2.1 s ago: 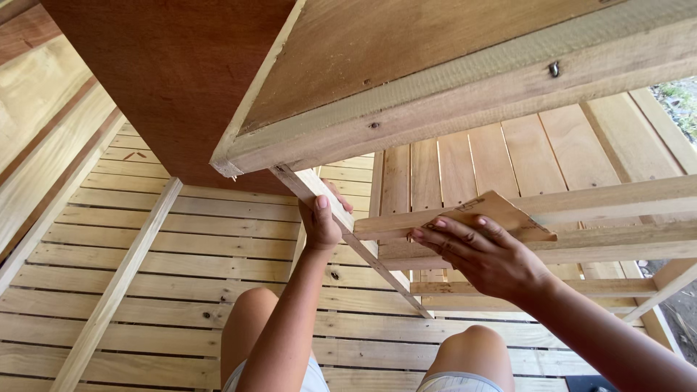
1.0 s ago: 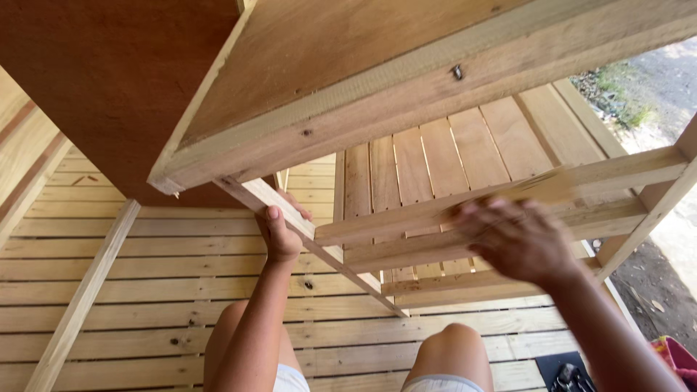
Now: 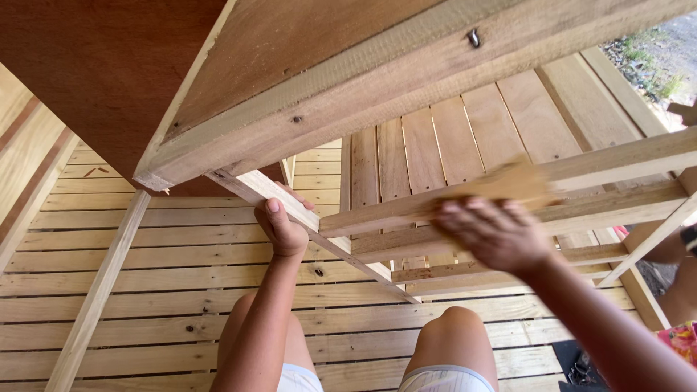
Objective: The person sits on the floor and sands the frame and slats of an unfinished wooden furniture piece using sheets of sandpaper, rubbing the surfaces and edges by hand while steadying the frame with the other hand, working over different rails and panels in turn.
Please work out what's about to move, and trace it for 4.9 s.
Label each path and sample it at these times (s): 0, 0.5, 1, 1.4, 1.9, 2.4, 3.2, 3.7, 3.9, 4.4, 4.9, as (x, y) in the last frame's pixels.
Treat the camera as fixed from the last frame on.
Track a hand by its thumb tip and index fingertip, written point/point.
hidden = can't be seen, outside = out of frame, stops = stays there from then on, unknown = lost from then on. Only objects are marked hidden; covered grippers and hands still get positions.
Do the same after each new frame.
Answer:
sandpaper sheet, black with tan backing: (499, 196) (625, 173) (370, 207) (637, 149) (381, 200) (375, 216) (537, 176) (396, 157) (427, 156) (488, 189) (451, 198)
left hand: (271, 204)/(295, 198) (276, 201)/(297, 197) (279, 195)/(300, 193) (288, 202)/(306, 196) (296, 190)/(301, 190) (297, 190)/(308, 192) (294, 195)/(303, 191) (375, 217)/(325, 190) (422, 168)/(410, 146) (516, 168)/(500, 180) (467, 178)/(461, 181)
right hand: (459, 232)/(433, 214) (566, 205)/(578, 163) (365, 236)/(341, 211) (590, 186)/(588, 140) (361, 207)/(384, 210) (355, 224)/(369, 217) (491, 206)/(488, 180) (401, 163)/(402, 151) (439, 171)/(440, 159) outside/(696, 147) outside

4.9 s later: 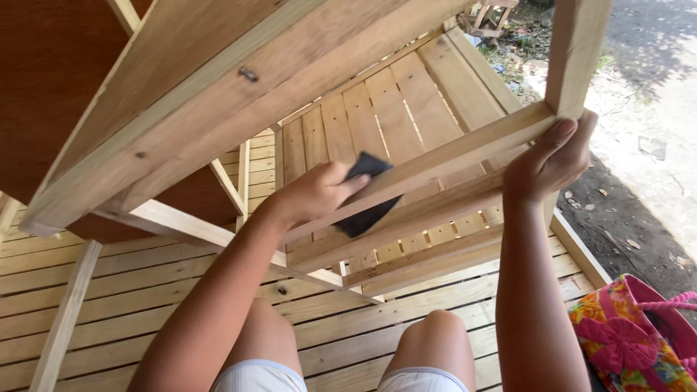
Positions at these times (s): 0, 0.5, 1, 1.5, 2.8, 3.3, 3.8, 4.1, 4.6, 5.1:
sandpaper sheet, black with tan backing: (367, 194) (354, 199) (372, 188) (389, 179) (315, 201) (310, 211) (344, 177) (346, 233) (192, 226) (191, 225)
left hand: (374, 174)/(375, 177) (362, 180)/(368, 177) (380, 170)/(384, 169) (397, 165)/(406, 161) (319, 199)/(322, 172) (308, 215)/(315, 192) (319, 179)/(323, 175) (267, 236)/(266, 218) (173, 206)/(197, 185) (187, 215)/(185, 190)

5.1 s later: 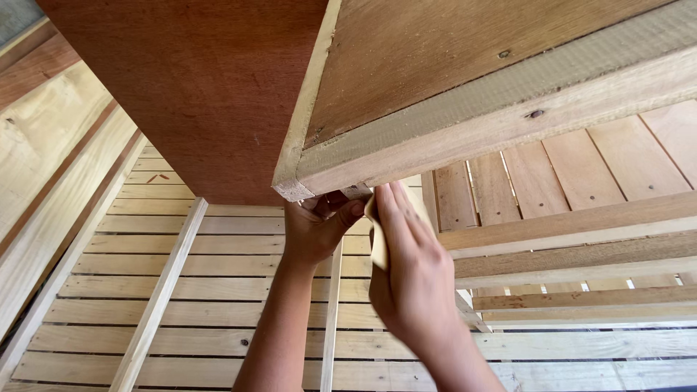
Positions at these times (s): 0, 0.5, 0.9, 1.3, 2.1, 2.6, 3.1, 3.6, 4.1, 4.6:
sandpaper sheet, black with tan backing: (387, 223) (467, 204) (399, 222) (407, 210) (421, 251) (403, 233) (387, 250) (392, 241) (509, 200) (444, 229)
left hand: (361, 207)/(356, 178) (365, 201)/(354, 174) (371, 207)/(370, 191) (400, 225)/(397, 210) (388, 229)/(390, 198) (385, 233)/(381, 197) (385, 234)/(391, 223) (385, 235)/(380, 227) (393, 237)/(391, 224) (376, 235)/(372, 195)
right hand: (398, 257)/(387, 182) (483, 218)/(476, 198) (413, 255)/(417, 192) (413, 240)/(414, 205) (425, 248)/(422, 210) (409, 259)/(416, 212) (398, 259)/(409, 210) (406, 262)/(409, 213) (474, 224)/(475, 204) (405, 243)/(406, 222)

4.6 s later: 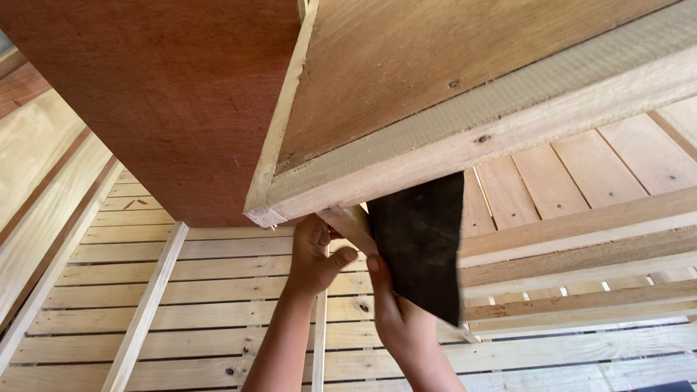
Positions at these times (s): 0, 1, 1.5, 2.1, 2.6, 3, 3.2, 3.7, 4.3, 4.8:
sandpaper sheet, black with tan backing: (419, 242) (406, 275) (382, 254) (359, 243) (367, 240) (384, 250) (378, 238) (399, 255) (392, 256) (403, 255)
left hand: (354, 251)/(350, 211) (354, 237)/(345, 224) (352, 231)/(345, 212) (336, 223)/(341, 201) (335, 218)/(343, 204) (341, 221)/(347, 209) (338, 220)/(345, 204) (336, 220)/(343, 203) (334, 226)/(344, 213) (333, 227)/(342, 218)
right hand: (382, 257)/(382, 237) (404, 280)/(397, 244) (408, 301)/(402, 236) (374, 272)/(362, 201) (377, 268)/(364, 190) (387, 278)/(368, 199) (379, 276)/(364, 206) (390, 274)/(371, 198) (380, 288)/(362, 206) (390, 292)/(375, 223)

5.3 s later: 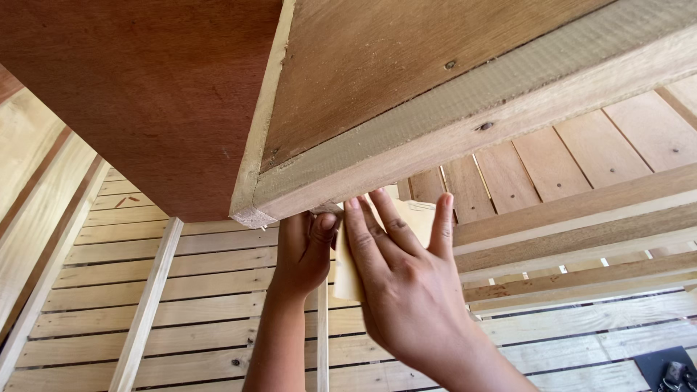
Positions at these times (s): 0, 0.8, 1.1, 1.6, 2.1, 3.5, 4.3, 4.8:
sandpaper sheet, black with tan backing: (383, 245) (383, 241) (380, 235) (409, 258) (409, 261) (376, 236) (391, 256) (392, 225)
left hand: (328, 216)/(335, 197) (322, 213)/(325, 182) (317, 216)/(324, 187) (314, 215)/(319, 185) (311, 214)/(317, 183) (309, 212)/(319, 189) (315, 208)/(323, 191) (305, 188)/(311, 163)
right hand: (391, 278)/(374, 213) (383, 270)/(370, 200) (381, 273)/(374, 205) (393, 276)/(392, 218) (390, 286)/(385, 220) (372, 269)/(366, 195) (375, 267)/(376, 195) (385, 253)/(385, 206)

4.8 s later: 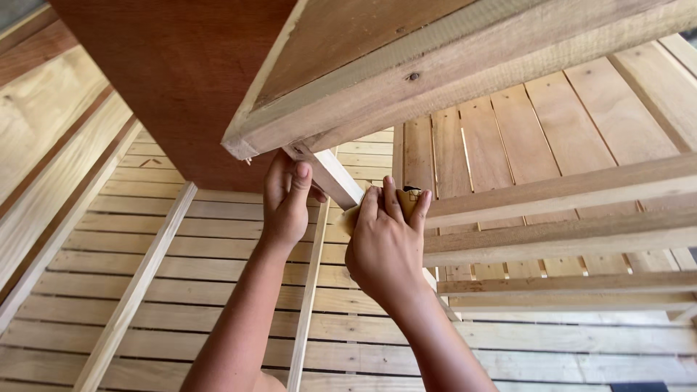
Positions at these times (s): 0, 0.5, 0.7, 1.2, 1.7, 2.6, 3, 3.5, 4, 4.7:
sandpaper sheet, black with tan backing: (381, 212) (318, 276) (335, 269) (295, 162) (264, 146) (323, 198) (308, 184) (344, 222) (366, 247) (337, 219)
left hand: (302, 163)/(313, 144) (268, 258)/(315, 222) (297, 277)/(318, 265) (283, 179)/(289, 181) (294, 150)/(277, 129) (351, 210)/(321, 188) (349, 216)/(317, 193) (367, 242)/(346, 213) (369, 248)/(353, 215) (335, 236)/(328, 209)
right hand: (371, 237)/(377, 194) (352, 292)/(335, 272) (340, 259)/(333, 254) (415, 238)/(401, 233) (404, 194)/(401, 187) (408, 205)/(408, 193) stops

